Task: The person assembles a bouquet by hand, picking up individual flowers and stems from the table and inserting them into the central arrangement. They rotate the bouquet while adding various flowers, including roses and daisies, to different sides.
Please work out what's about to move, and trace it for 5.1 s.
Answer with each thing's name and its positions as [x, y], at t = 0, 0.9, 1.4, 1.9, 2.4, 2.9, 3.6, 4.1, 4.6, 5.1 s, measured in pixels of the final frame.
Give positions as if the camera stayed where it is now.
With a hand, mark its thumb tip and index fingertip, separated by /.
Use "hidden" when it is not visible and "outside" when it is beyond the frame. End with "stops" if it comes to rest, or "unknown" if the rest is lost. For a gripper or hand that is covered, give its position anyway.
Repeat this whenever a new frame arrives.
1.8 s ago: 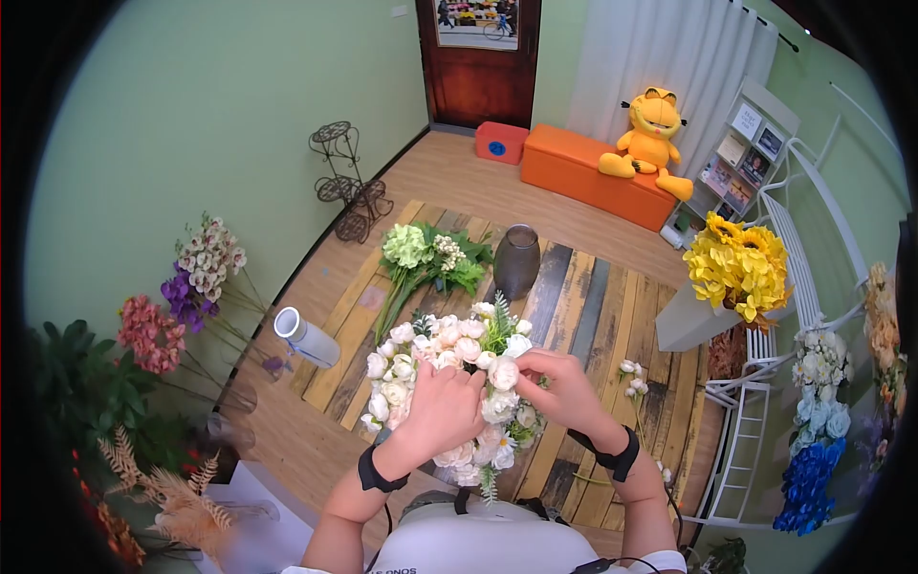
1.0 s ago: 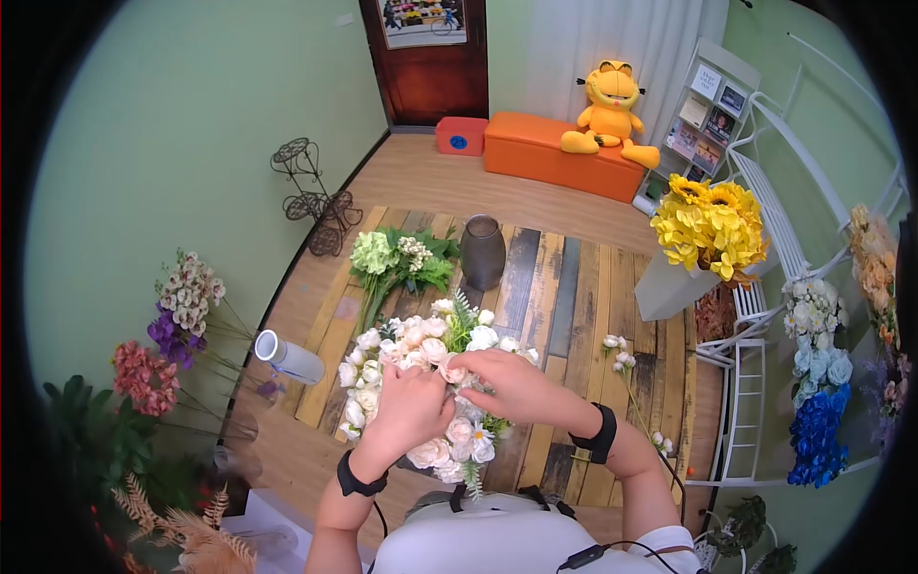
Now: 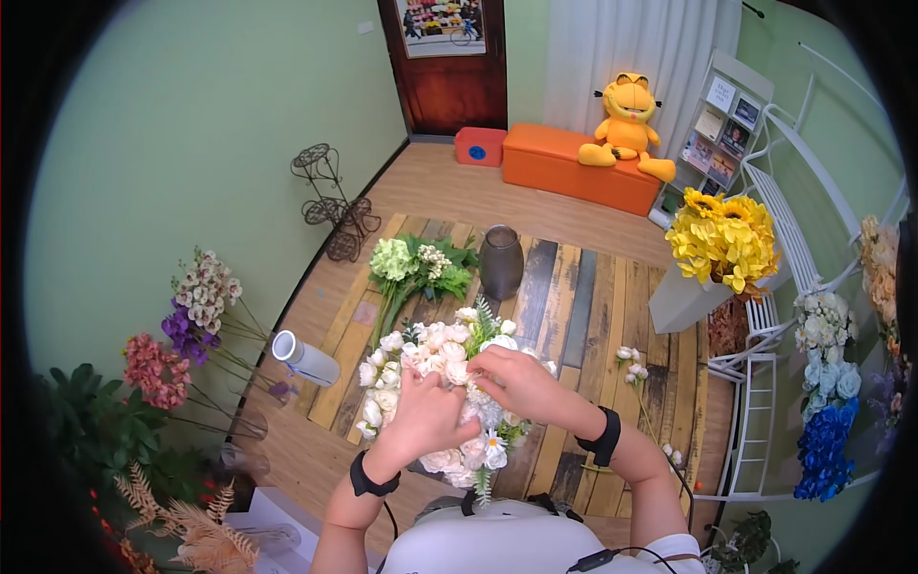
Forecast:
pale rose spray with long stem: [633, 382] [633, 382] [633, 382] [633, 382] [633, 382] [633, 382] [624, 382] [629, 331] [470, 393] [321, 422]
left hand: [474, 423]/[447, 412] [458, 410]/[463, 396] [459, 419]/[467, 410] [437, 423]/[439, 406] [363, 436]/[358, 425] [402, 440]/[397, 421] [385, 414]/[376, 394] [460, 457]/[468, 444] [472, 467]/[449, 443] [479, 465]/[457, 435]
right hand: [481, 383]/[475, 372] [482, 371]/[478, 364] [480, 378]/[478, 370] [590, 343]/[583, 346] [621, 441]/[621, 441] [607, 415]/[610, 415] [611, 397]/[614, 397] [648, 342]/[646, 335] [577, 386]/[577, 369] [515, 396]/[517, 388]

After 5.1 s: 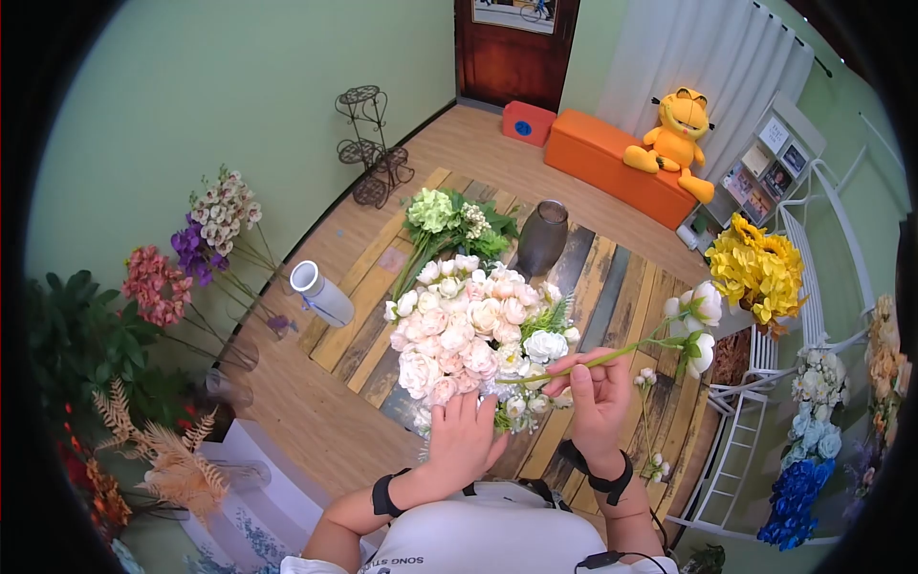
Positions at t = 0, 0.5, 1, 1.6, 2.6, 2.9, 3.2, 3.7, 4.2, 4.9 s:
pale rose spray with long stem: [631, 349] [624, 356] [640, 363] [593, 332] [501, 356] [481, 348] [473, 354] [478, 355] hidden hidden
left hand: [504, 436]/[490, 401] [500, 410]/[485, 379] [484, 399]/[484, 391] [488, 404]/[495, 396] [492, 406]/[501, 393] [492, 407]/[501, 393] [491, 406]/[501, 390] [492, 406]/[506, 386] [466, 404]/[470, 387] [490, 404]/[508, 382]
right hand: [577, 369]/[580, 361] [566, 370]/[567, 362] [565, 378]/[568, 367] [522, 359]/[527, 352] [502, 387]/[498, 358] [497, 386]/[497, 342] [489, 383]/[490, 352] [490, 385]/[495, 379] [615, 358]/[605, 354] [629, 408]/[637, 403]

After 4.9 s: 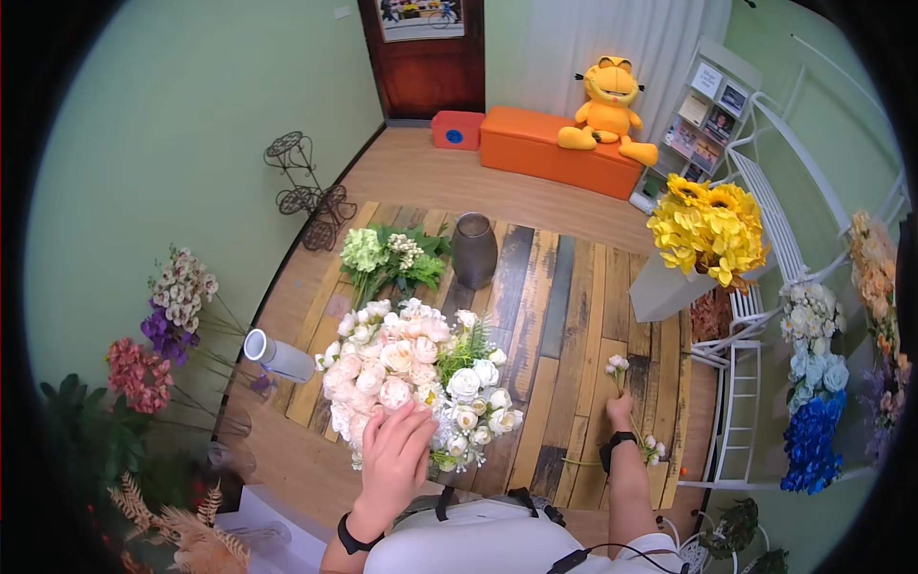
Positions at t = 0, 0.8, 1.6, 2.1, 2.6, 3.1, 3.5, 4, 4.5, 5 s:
pale pink rose stem: [621, 393] [637, 328] [534, 355] [478, 379] [447, 396] [444, 389] [442, 395] [445, 397] hidden hidden
white-pink rose stem: [641, 455] [641, 455] [641, 455] [641, 455] [641, 455] [641, 455] [641, 455] [641, 455] [641, 455] [622, 458]
left hand: [421, 444]/[430, 423] [492, 443]/[465, 398] [471, 453]/[468, 412] [468, 453]/[468, 414] [469, 453]/[469, 415] [468, 452]/[470, 413] [469, 452]/[471, 415] [472, 453]/[473, 421] [458, 444]/[459, 423] [431, 450]/[433, 441]
right hand: [608, 397]/[616, 389] [631, 336]/[630, 339] [503, 370]/[502, 361] [463, 411]/[463, 395] [463, 409]/[457, 386] [467, 406]/[457, 382] [462, 400]/[455, 392] [473, 399]/[466, 391] [622, 436]/[630, 442] [634, 453]/[631, 458]

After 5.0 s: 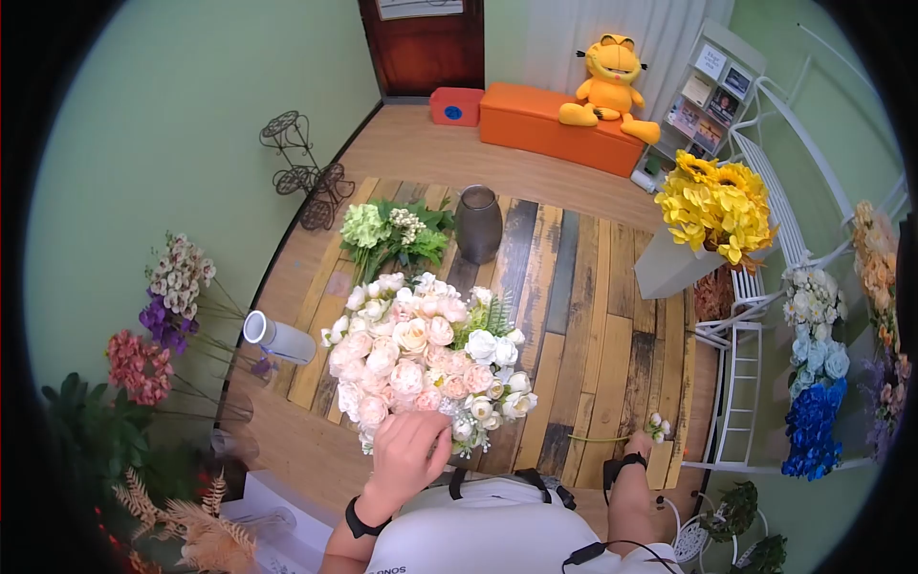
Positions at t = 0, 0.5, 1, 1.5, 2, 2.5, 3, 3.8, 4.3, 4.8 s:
white-pink rose stem: [631, 436] [679, 359] [604, 406] [539, 402] [517, 402] [500, 395] [403, 405] [370, 436] [365, 419] [360, 418]
left hand: [443, 431]/[445, 421] [437, 431]/[434, 424] [437, 421]/[424, 405] [430, 426]/[434, 416] [443, 427]/[442, 420] [443, 429]/[442, 422] [442, 435]/[445, 421] [441, 430]/[445, 407] [445, 432]/[449, 418] [443, 429]/[446, 420]
right hand: [638, 431]/[635, 436] [701, 350]/[696, 342] [672, 366]/[661, 353] [571, 375]/[564, 365] [512, 393]/[507, 383] [500, 376]/[500, 363] [446, 400]/[443, 383] [439, 433]/[411, 416] [433, 419]/[426, 400] [433, 401]/[447, 398]

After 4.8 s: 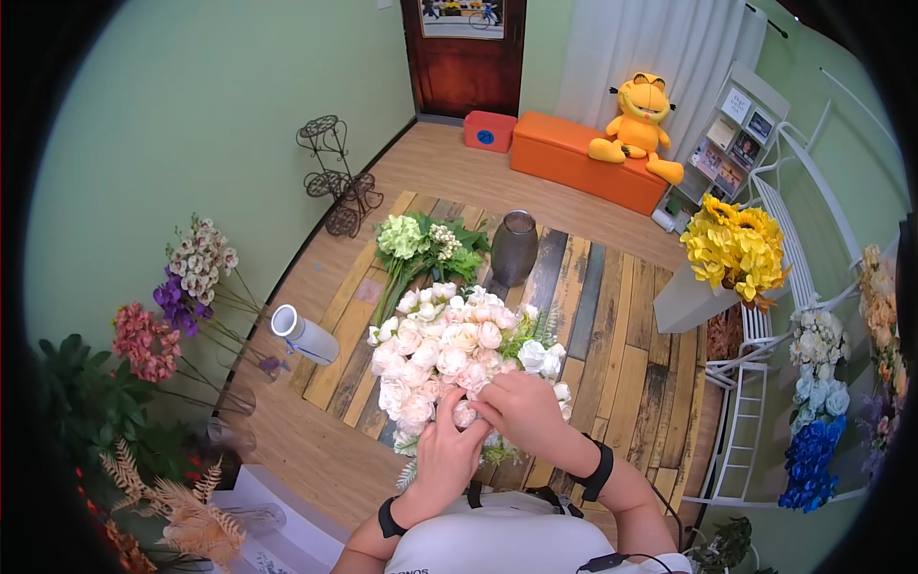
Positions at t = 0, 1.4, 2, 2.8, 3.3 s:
pink and white bouquet: [466, 373] [466, 373] [467, 377] [489, 364] [490, 365]
left hand: [483, 433]/[487, 424] [376, 398]/[366, 381] [428, 412]/[412, 372] [465, 440]/[458, 416] [407, 420]/[397, 418]
right hand: [478, 405]/[492, 403] [560, 375]/[559, 356] [521, 427]/[523, 394] [556, 379]/[547, 372] [592, 325]/[591, 294]

